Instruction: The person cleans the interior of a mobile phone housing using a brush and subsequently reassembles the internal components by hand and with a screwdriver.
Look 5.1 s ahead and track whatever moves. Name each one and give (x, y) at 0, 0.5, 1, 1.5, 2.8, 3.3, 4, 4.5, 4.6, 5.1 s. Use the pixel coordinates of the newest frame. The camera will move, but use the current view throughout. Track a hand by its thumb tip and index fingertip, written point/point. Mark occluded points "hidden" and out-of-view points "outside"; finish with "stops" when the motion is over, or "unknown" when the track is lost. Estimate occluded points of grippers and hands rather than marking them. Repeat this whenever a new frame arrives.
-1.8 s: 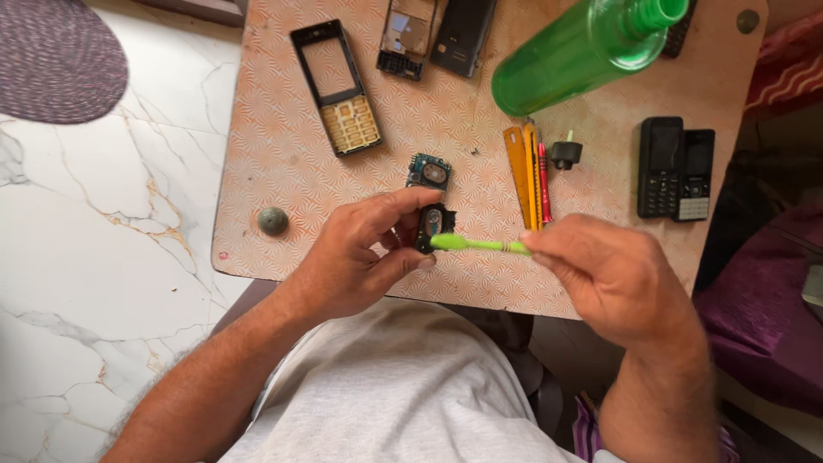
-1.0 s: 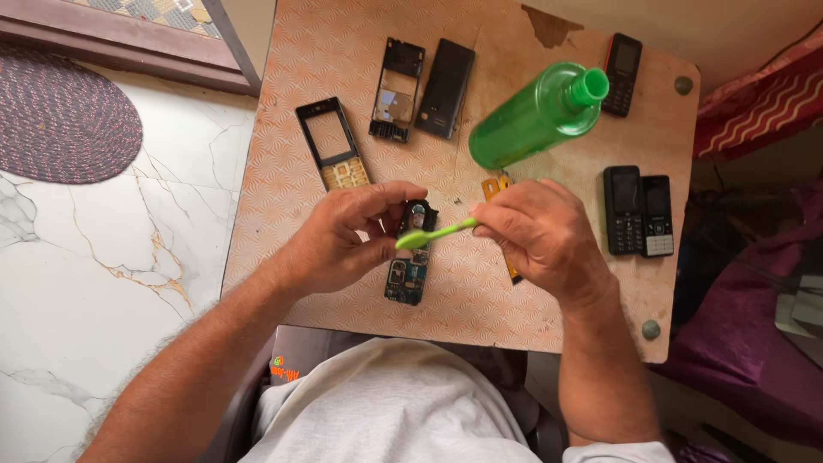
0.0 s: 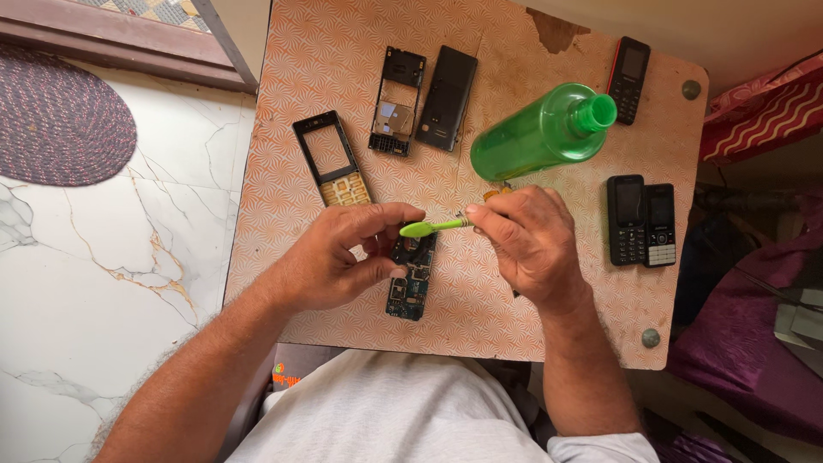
green toothbrush: (465, 223) (465, 235) (478, 255) (495, 242) (504, 305) (502, 300) (476, 269) (474, 259) (495, 255) (505, 240)
small black plastic speaker housing: (413, 240) (413, 246) (415, 247) (417, 247) (411, 235) (415, 238) (420, 237) (418, 238) (417, 239) (438, 233)
left hand: (398, 271)/(417, 213) (401, 270)/(423, 216) (402, 277)/(425, 221) (404, 277)/(424, 220) (403, 263)/(415, 203) (404, 269)/(420, 212) (406, 269)/(420, 213) (409, 270)/(420, 209) (411, 272)/(419, 213) (420, 285)/(421, 219)
right hand: (470, 226)/(470, 210) (468, 232)/(466, 220) (485, 235)/(475, 224) (486, 233)/(488, 220) (500, 314)/(509, 301) (494, 307)/(505, 299) (478, 268)/(478, 251) (478, 263)/(480, 247) (483, 261)/(482, 247) (458, 240)/(452, 236)

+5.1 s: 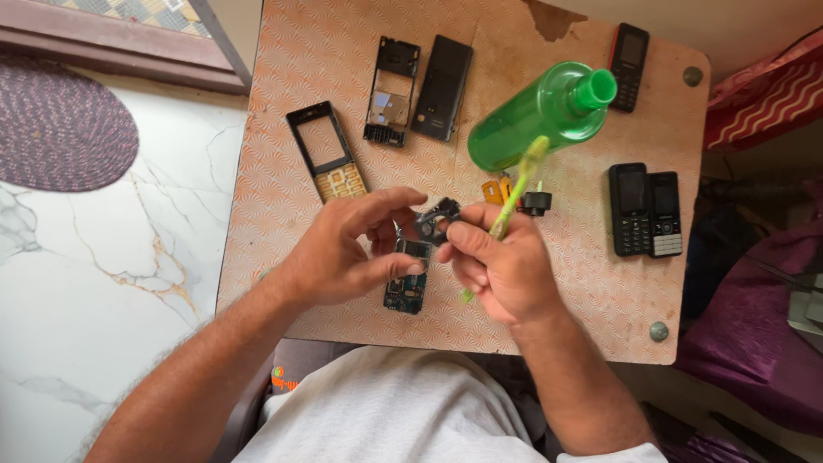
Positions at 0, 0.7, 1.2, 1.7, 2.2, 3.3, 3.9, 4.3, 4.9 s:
green toothbrush: (503, 220) (495, 255) (505, 301) (480, 290) (439, 270) stops
small black plastic speaker housing: (437, 223) (410, 218) (413, 224) (423, 232) (419, 225) (469, 227) (482, 228) (475, 247) (463, 252)
phone circuit board: (409, 264) (409, 264) (409, 264) (409, 264) (409, 264) (421, 250) (418, 249) (422, 271) (416, 263)
left hand: (420, 275)/(420, 209) (404, 244)/(405, 187) (408, 251)/(411, 187) (420, 263)/(417, 194) (406, 223)/(406, 199) (441, 275)/(397, 198) (422, 257)/(411, 241) (424, 266)/(430, 234) (425, 245)/(411, 233)
right hand: (458, 230)/(452, 226) (502, 276)/(492, 263) (490, 318)/(504, 297) (435, 244)/(442, 218) (410, 264)/(435, 218) (469, 244)/(477, 209) (482, 245)/(495, 213) (476, 269)/(485, 229) (468, 271)/(475, 233)

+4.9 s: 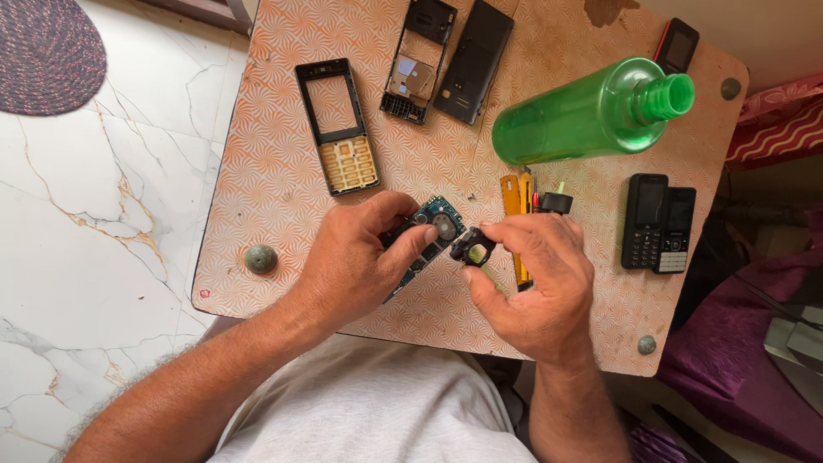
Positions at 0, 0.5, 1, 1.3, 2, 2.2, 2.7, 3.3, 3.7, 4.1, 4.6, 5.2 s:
small black plastic speaker housing: (473, 250) (455, 284) (447, 279) (449, 281) (472, 268) (488, 240) (487, 235) (461, 222) (436, 227) stops
phone circuit board: (414, 250) (415, 256) (411, 264) (411, 270) (416, 266) (420, 262) stops
left hand: (430, 234)/(415, 217) (416, 219)/(416, 223) (421, 225)/(418, 225) (433, 232)/(425, 228) (420, 221)/(416, 244) (418, 217)/(417, 237) (411, 215)/(414, 231) (408, 208)/(409, 231) stops
right hand: (474, 269)/(492, 231) (468, 305)/(460, 253) (461, 303)/(449, 251) (464, 304)/(453, 253) (476, 295)/(477, 250) (485, 259)/(502, 225) (485, 245)/(504, 210) (456, 241)/(474, 204) (435, 248)/(453, 209) (436, 246)/(448, 205) stops

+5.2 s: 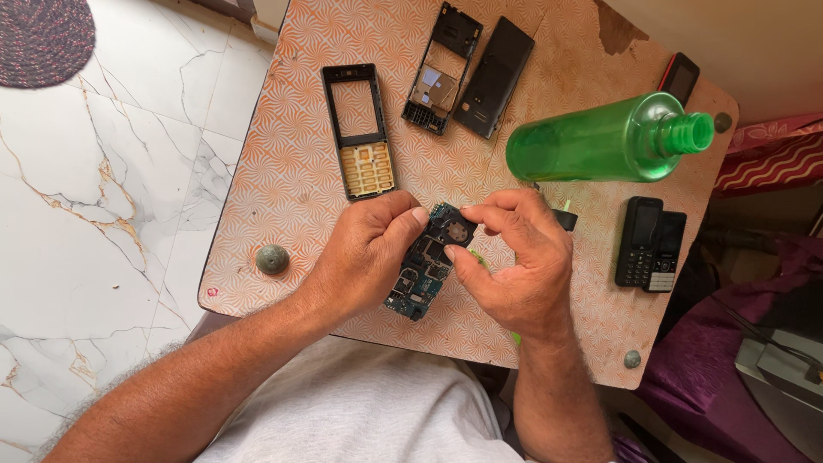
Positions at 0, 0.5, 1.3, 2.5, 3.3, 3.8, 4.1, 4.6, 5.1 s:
phone circuit board: (427, 262) (427, 261) (422, 265) (425, 261) (426, 255) (431, 256) (441, 250) (453, 242) (452, 243)
left hand: (422, 213)/(417, 236) (421, 212)/(419, 236) (420, 212)/(425, 234) (429, 231)/(425, 229) (424, 238)/(424, 226) (425, 246)/(428, 227) (432, 252)/(431, 234) (442, 254)/(450, 236) (438, 254)/(444, 232)
right hand: (453, 250)/(469, 209) (451, 247)/(468, 210) (448, 248)/(463, 206) (446, 249)/(468, 205) (445, 257)/(470, 206) (445, 254)/(481, 217) (450, 256)/(493, 232) (458, 259)/(511, 232) (458, 258)/(513, 231)

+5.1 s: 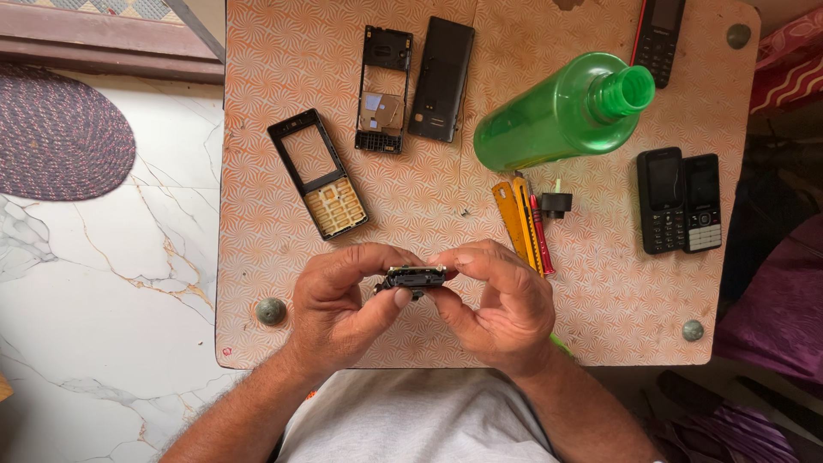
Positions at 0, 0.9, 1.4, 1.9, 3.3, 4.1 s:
phone circuit board: (414, 279) (413, 286) (413, 292) (409, 296) (402, 301) (399, 307)
left hand: (407, 291)/(408, 268) (405, 289)/(407, 255) (393, 275)/(407, 251) (390, 272)/(404, 253) (395, 270)/(406, 258) (387, 262)/(399, 250)
right hand: (427, 291)/(466, 259) (431, 284)/(449, 261) (432, 284)/(450, 254) (428, 284)/(447, 247) (424, 288)/(437, 250) (418, 300)/(442, 242)

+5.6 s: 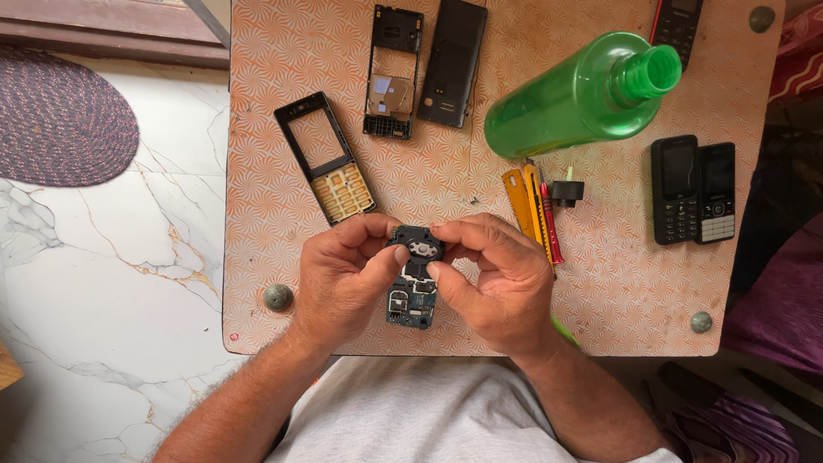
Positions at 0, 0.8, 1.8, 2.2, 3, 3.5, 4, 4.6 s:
small black plastic speaker housing: (418, 244) (418, 247) (412, 231) (411, 229) (408, 231) (403, 232) (405, 233) (411, 245)
phone circuit board: (415, 278) (411, 278) (425, 260) (421, 240) (417, 243) (421, 278) (422, 277) (416, 292)
left hand: (403, 250)/(407, 236) (402, 254)/(408, 241) (393, 234)/(404, 212) (392, 236)/(408, 217) (392, 225)/(411, 210) (393, 225)/(420, 212) (395, 228)/(420, 218) (406, 236)/(438, 236)
right hand: (433, 268)/(435, 230) (433, 270)/(447, 214) (426, 255)/(438, 231) (427, 253)/(437, 237) (417, 260)/(426, 237) (420, 245)/(421, 230) (422, 240)/(422, 236) (426, 242)/(425, 241)

